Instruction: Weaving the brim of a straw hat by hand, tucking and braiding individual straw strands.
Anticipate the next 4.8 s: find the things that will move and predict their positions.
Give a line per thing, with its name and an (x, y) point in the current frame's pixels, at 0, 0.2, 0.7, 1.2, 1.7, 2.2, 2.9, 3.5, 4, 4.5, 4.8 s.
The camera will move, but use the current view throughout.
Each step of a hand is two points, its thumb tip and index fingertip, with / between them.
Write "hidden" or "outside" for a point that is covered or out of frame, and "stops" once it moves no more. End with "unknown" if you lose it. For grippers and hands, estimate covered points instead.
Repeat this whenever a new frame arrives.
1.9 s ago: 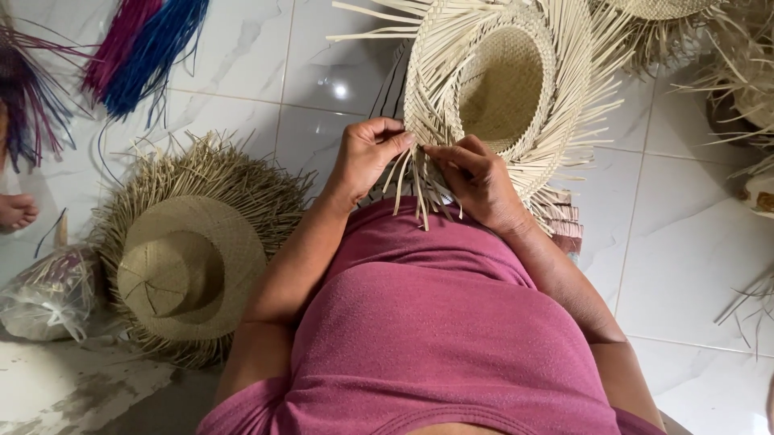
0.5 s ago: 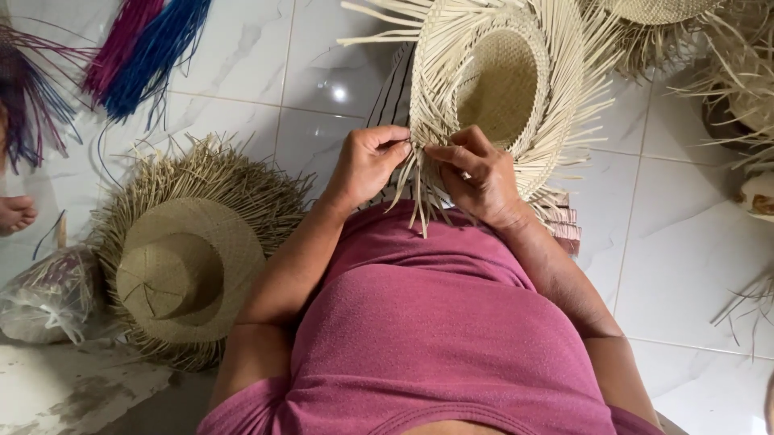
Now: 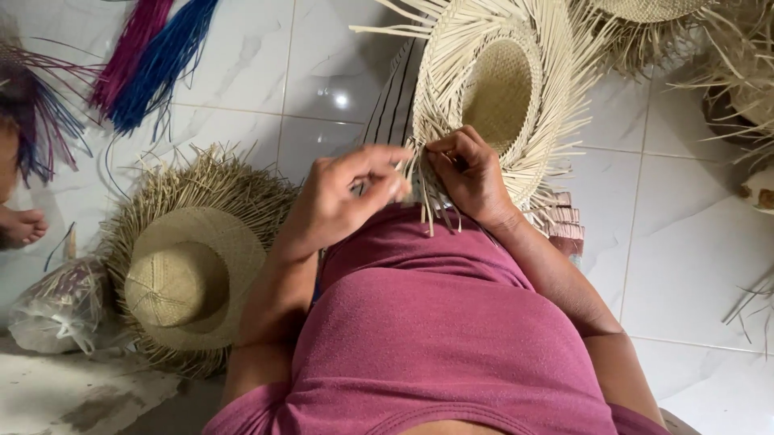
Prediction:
left hand: (395, 179)/(412, 153) (376, 142)/(397, 129) (403, 146)/(412, 144) (348, 244)/(355, 246) (404, 150)/(414, 148) (397, 147)/(396, 146) (402, 146)/(401, 143) (382, 132)/(368, 132) (412, 149)/(409, 160) (409, 142)/(406, 154) (410, 147)/(410, 146)
right hand: (434, 156)/(430, 149) (433, 157)/(429, 151) (428, 160)/(425, 153) (429, 162)/(425, 156) (429, 161)/(426, 153) (427, 161)/(424, 154) (426, 162)/(423, 153) (442, 164)/(421, 145) (466, 187)/(435, 163) (473, 196)/(445, 173) (496, 170)/(477, 155)

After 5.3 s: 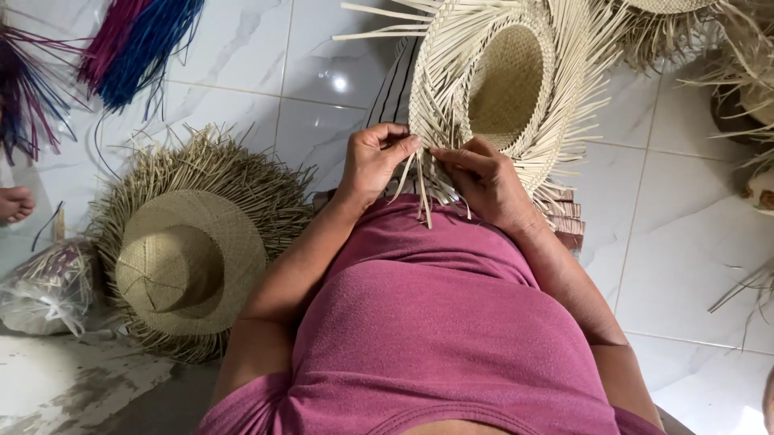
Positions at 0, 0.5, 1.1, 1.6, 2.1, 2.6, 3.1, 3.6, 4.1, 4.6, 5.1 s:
left hand: (422, 138)/(417, 133) (425, 140)/(420, 135) (420, 139)/(415, 135) (423, 146)/(424, 139) (411, 146)/(423, 136) (411, 141)/(422, 132) (411, 142)/(423, 131) (415, 148)/(427, 136) (418, 143)/(425, 110) (407, 139)/(425, 133) (411, 140)/(419, 138)
right hand: (448, 169)/(436, 156) (448, 169)/(434, 157) (442, 161)/(432, 152) (448, 165)/(439, 154) (446, 160)/(433, 152) (453, 162)/(434, 146) (447, 163)/(435, 148) (452, 162)/(438, 156) (443, 151)/(441, 143) (438, 150)/(439, 141) (435, 156)/(436, 151)

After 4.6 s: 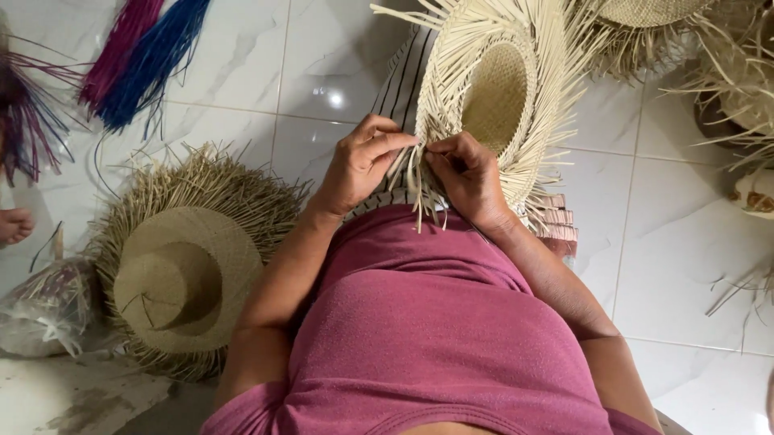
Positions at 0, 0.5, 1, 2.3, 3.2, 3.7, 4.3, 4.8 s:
left hand: (398, 147)/(416, 140) (402, 147)/(410, 145) (403, 165)/(405, 163) (394, 148)/(395, 156) (417, 144)/(415, 152) (405, 130)/(397, 139) (414, 141)/(408, 149) (408, 140)/(409, 144)
right hand: (429, 156)/(429, 147) (426, 162)/(427, 157) (427, 163)/(427, 157) (430, 162)/(423, 149) (449, 180)/(425, 156) (450, 179)/(425, 154) (440, 177)/(429, 164) (443, 172)/(429, 159)

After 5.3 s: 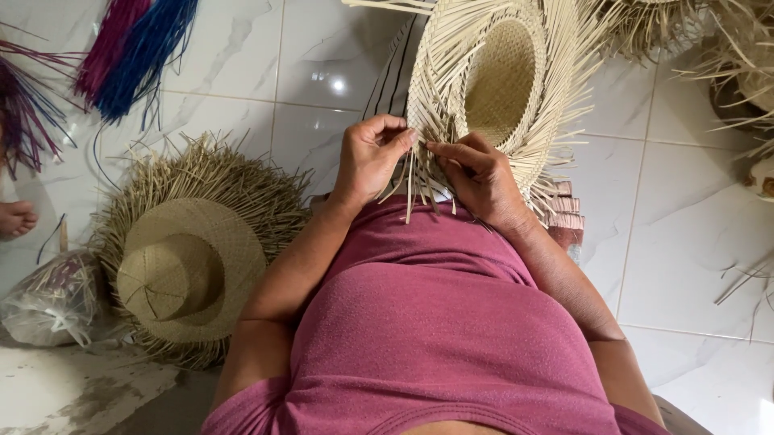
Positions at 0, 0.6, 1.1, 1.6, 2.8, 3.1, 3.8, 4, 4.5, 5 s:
left hand: (417, 132)/(412, 126) (417, 134)/(414, 127) (418, 138)/(415, 132) (410, 150)/(418, 135) (410, 142)/(418, 134) (415, 142)/(421, 141) (407, 151)/(413, 144) (406, 147)/(419, 145) (414, 157)/(414, 152) (412, 141)/(411, 136)

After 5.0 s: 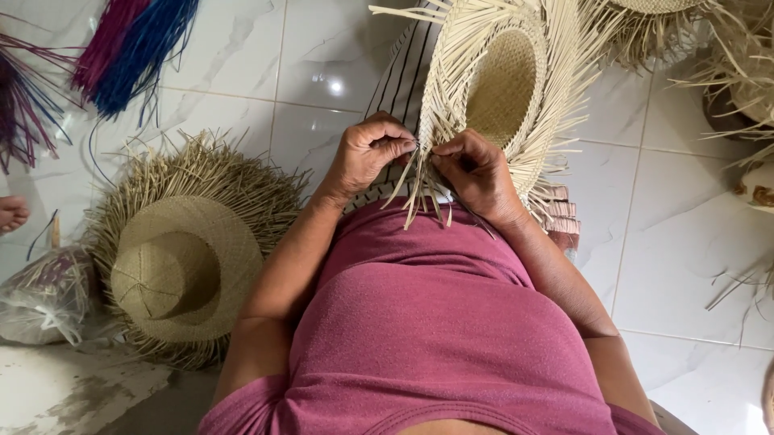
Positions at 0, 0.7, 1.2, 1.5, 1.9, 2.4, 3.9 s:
left hand: (411, 144)/(410, 138) (406, 139)/(399, 115) (421, 142)/(419, 150) (417, 143)/(415, 150) (412, 132)/(413, 145) (409, 131)/(407, 137) (418, 141)/(413, 134)
right hand: (434, 162)/(435, 156) (436, 160)/(428, 147) (446, 164)/(427, 145) (461, 175)/(441, 157) (457, 176)/(436, 155) (453, 170)/(439, 158) (441, 167)/(430, 157)

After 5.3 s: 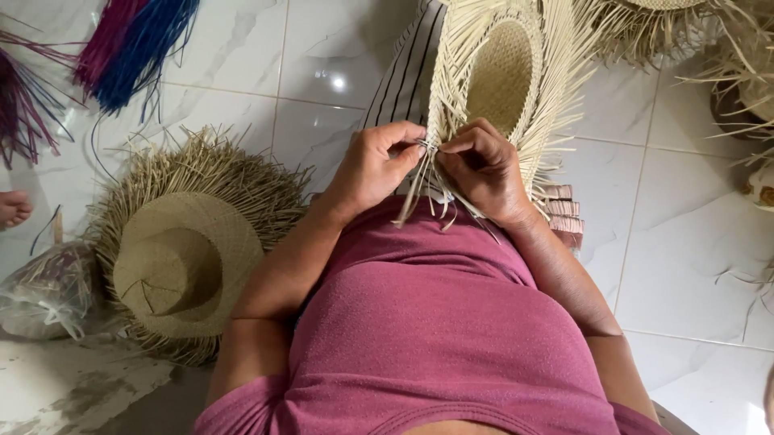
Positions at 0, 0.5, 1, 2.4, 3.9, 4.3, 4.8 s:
left hand: (418, 149)/(430, 136) (392, 137)/(413, 133) (417, 140)/(429, 142) (410, 146)/(408, 144) (407, 137)/(411, 133) (408, 140)/(411, 135) (408, 140)/(404, 136)
right hand: (440, 158)/(441, 152) (443, 153)/(445, 148) (438, 154)/(440, 148) (434, 156)/(436, 149) (432, 156)/(434, 149) (433, 157)/(435, 148) (427, 150)/(425, 139)

